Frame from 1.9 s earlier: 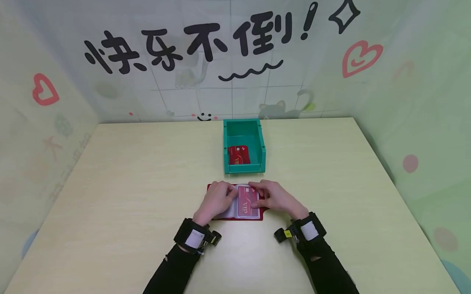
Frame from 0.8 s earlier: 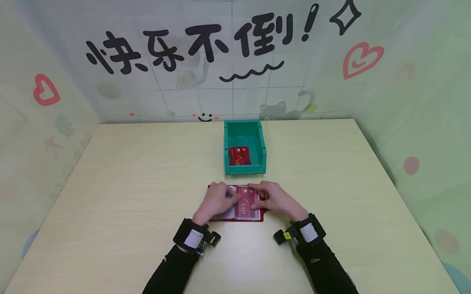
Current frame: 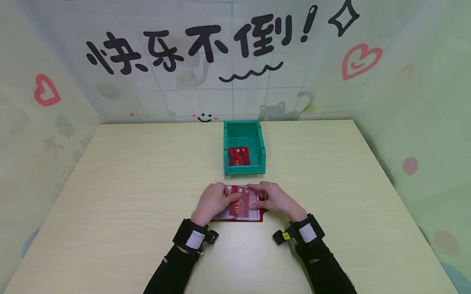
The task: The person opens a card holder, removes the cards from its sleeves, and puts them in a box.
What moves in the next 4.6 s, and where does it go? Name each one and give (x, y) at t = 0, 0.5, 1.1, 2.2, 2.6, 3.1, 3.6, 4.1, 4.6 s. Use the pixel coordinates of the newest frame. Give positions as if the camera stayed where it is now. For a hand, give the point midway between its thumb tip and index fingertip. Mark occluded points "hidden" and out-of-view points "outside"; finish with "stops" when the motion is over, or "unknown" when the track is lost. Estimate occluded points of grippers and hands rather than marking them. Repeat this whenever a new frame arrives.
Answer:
red VIP card: (239, 203) (230, 200) (226, 190) (242, 151) (238, 154) stops
left hand: (231, 197) (225, 189) (222, 178) (240, 139) (239, 144) (233, 146) (241, 147) (242, 182) (232, 180)

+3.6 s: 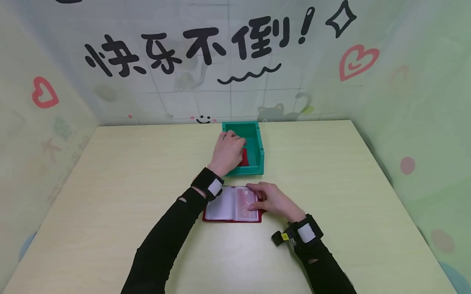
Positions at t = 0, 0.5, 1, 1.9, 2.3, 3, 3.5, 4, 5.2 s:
left hand: (240, 149) (240, 184) (231, 181) (232, 193) stops

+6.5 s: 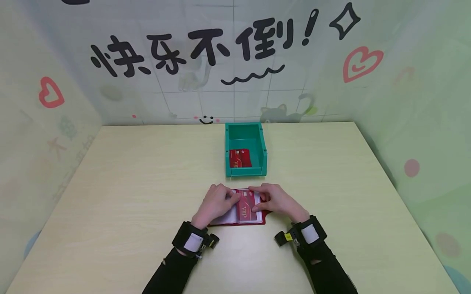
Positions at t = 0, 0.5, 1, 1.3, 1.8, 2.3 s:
red VIP card: (247, 205) (243, 205) (237, 205) (231, 204) (228, 185) (237, 152)
left hand: (234, 199) (233, 198) (230, 197) (226, 192) (226, 171) (233, 144)

